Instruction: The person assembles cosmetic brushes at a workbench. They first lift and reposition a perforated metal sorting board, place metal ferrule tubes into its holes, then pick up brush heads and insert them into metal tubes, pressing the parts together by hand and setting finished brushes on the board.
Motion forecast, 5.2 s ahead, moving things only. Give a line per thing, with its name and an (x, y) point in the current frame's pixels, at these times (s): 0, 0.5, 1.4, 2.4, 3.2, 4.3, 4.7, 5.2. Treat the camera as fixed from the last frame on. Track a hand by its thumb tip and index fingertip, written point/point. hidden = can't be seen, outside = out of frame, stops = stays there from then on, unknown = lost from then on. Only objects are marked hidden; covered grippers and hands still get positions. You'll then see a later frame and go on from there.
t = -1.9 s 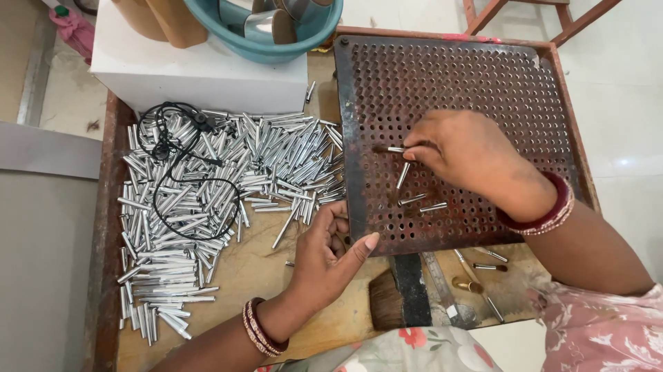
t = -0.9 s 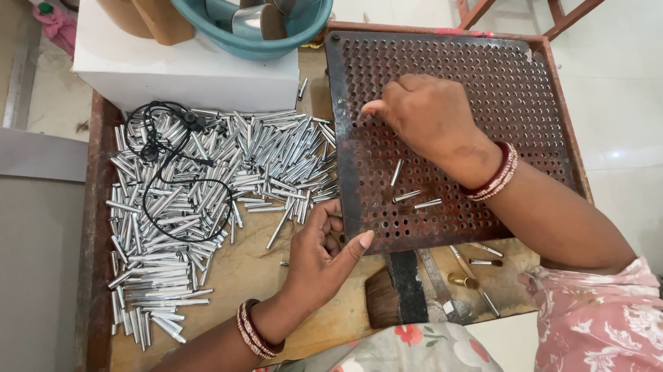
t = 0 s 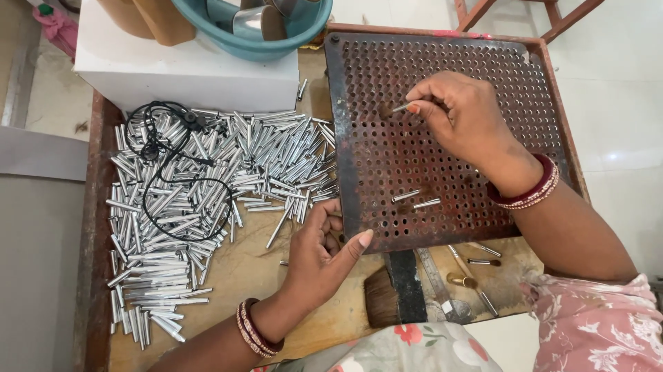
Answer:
perforated metal board: (449, 138) (449, 137) (447, 140) (447, 141) (445, 140) (442, 143) (443, 145) (433, 143)
brush head with silver ferrule: (396, 109) (382, 108) hidden hidden hidden hidden hidden hidden
brush head with silver ferrule: (408, 194) (408, 194) (408, 194) (402, 114) hidden hidden hidden hidden
brush head with silver ferrule: (424, 204) (424, 204) (424, 204) (424, 204) (418, 198) (423, 111) hidden hidden
right hand: (410, 102)/(415, 97) (381, 101)/(413, 99) (374, 107)/(406, 118) (415, 103)/(422, 99) (435, 200)/(436, 191) (422, 104)/(429, 101) (420, 110)/(426, 109) (532, 86)/(536, 69)

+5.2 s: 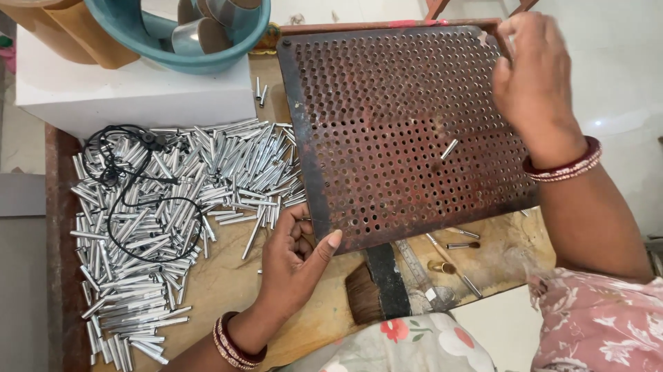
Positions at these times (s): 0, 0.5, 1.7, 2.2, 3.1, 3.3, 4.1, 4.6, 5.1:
perforated metal board: (406, 134) (410, 131) (408, 131) (424, 135) (466, 188) (479, 187) stops
brush head with silver ferrule: (446, 153) (443, 135) hidden hidden hidden hidden hidden hidden hidden
brush head with silver ferrule: (463, 245) (463, 245) (463, 245) (463, 245) (463, 245) (463, 245) (469, 166) (450, 158) (450, 158)
wooden rod with metal ends: (454, 266) (454, 266) (454, 266) (454, 266) (454, 266) (454, 266) (454, 266) (454, 266) (496, 267)
left hand: (337, 236)/(322, 211) (336, 234)/(321, 209) (337, 236)/(320, 209) (341, 232)/(328, 208) (348, 194)/(328, 181) (360, 199)/(329, 177) (351, 316)/(336, 299) (335, 324)/(319, 311) (414, 349)/(395, 298)
right hand: (497, 67)/(498, 49) (449, 136)/(450, 132) (353, 116)/(383, 105) (528, 196)/(540, 177) (562, 296)/(565, 291) (550, 288)/(554, 284) (488, 168)/(487, 160) (554, 222)/(568, 204) (492, 280)/(506, 262)

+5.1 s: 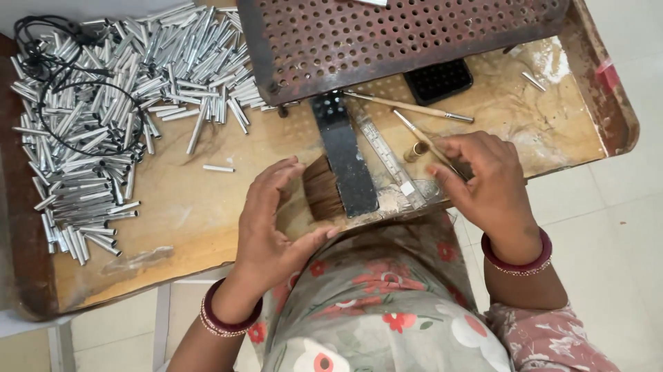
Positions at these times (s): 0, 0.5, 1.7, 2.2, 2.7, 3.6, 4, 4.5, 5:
silver ferrule tube: (219, 168) (219, 168) (219, 168) (219, 168) (219, 168) (249, 172) (307, 196) (397, 233) (388, 226)
small brass shaping cup: (416, 152) (418, 150) (409, 153) (395, 167) stops
wooden rod with metal ends: (427, 143) (413, 146) stops
tuft of brown bristles: hidden hidden hidden (412, 197) (408, 227) hidden hidden (392, 217) (393, 232)
left hand: (330, 224)/(297, 166) (317, 215)/(287, 177) (298, 217)/(277, 203) (367, 220)/(362, 190) (390, 228)/(389, 229) (227, 180)/(230, 169) (279, 195)/(288, 169) (378, 248)/(379, 237) (356, 236)/(357, 229)
right hand: (434, 166)/(448, 143) (399, 164)/(413, 146) (408, 151)/(418, 141) (439, 192)/(433, 184) (423, 239)/(417, 208) (448, 214)/(453, 199) (424, 212)/(426, 203) (401, 218)/(402, 206) (403, 231)/(401, 220)

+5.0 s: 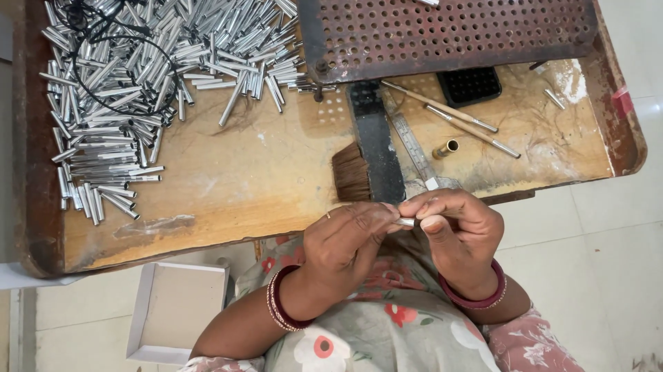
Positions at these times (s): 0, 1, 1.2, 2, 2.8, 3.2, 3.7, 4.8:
silver ferrule tube: (404, 221) (398, 222) (400, 225) (340, 195) (349, 190) (393, 217) (402, 233) (447, 219)
wooden rod with metal ends: (472, 131) (472, 131) (472, 131) (461, 133) (411, 211) (466, 141) stops
tuft of brown bristles: (418, 222) (418, 222) (416, 225) hidden (332, 183) (386, 212) hidden (442, 209)
left hand: (382, 221)/(387, 212) (385, 225)/(379, 215) (391, 229)/(386, 219) (344, 202)/(343, 188) (353, 197)/(353, 195) (398, 227)/(403, 216) (382, 223)/(387, 221) (419, 260)/(414, 232)
right hand: (431, 221)/(426, 213) (423, 247)/(432, 200) (424, 287)/(429, 194) (470, 144)/(482, 137) (422, 209)/(432, 203) (418, 229)/(430, 204) (411, 244)/(421, 227) (443, 233)/(456, 223)

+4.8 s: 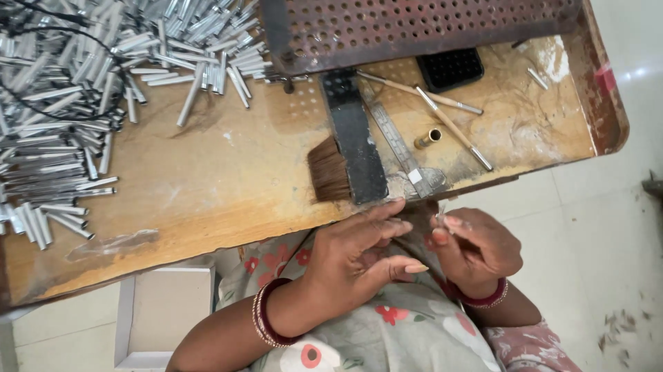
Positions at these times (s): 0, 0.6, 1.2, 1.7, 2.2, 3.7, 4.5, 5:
silver ferrule tube: (438, 218) (434, 207) outside stops
tuft of brown bristles: (433, 208) (425, 193) outside stops
tuft of brown bristles: hidden hidden hidden hidden hidden hidden (358, 176) (380, 207)
left hand: (410, 263)/(404, 233) (414, 259)/(396, 240) (280, 179)/(264, 167) (271, 152)/(264, 146) (272, 156)/(266, 149) (283, 191)/(256, 147) (321, 198)/(315, 183) (369, 211)/(363, 219)
right hand: (434, 231)/(448, 221) (443, 215)/(441, 209) (554, 27)/(551, 6) (566, 75)/(560, 73) (543, 101)/(550, 74) (334, 191)/(337, 182) (365, 177)/(371, 170) (378, 213)/(385, 198)

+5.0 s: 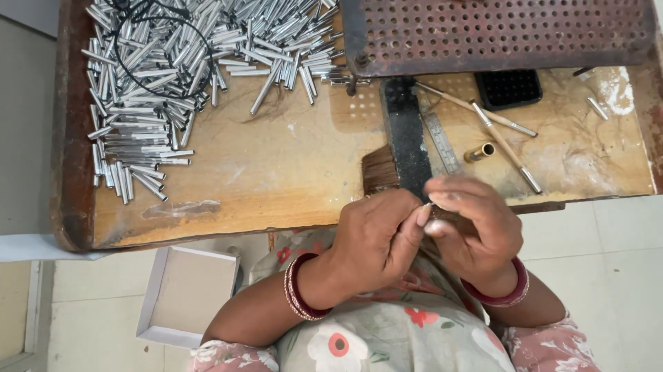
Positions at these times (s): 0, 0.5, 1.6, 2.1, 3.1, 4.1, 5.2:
small brass shaping cup: (479, 153) (479, 153) (479, 151) (478, 151) (495, 160) (489, 150) (494, 158)
small steel ruler: (441, 145) (441, 145) (441, 145) (440, 150) (450, 169) stops
tuft of brown bristles: (435, 210) (450, 205) (481, 143) hidden hidden hidden (499, 219)
left hand: (427, 212)/(418, 219) (425, 197)/(417, 210) (462, 157)/(488, 100) (475, 209)/(475, 190) (366, 176)/(360, 176) (356, 170)/(342, 157) (477, 212)/(470, 218)
right hand: (431, 216)/(439, 202) (485, 190)/(512, 151) (481, 155)/(489, 143) (475, 169)/(517, 124) (480, 164)/(500, 152) (481, 154)/(501, 141) (504, 230)/(500, 199)

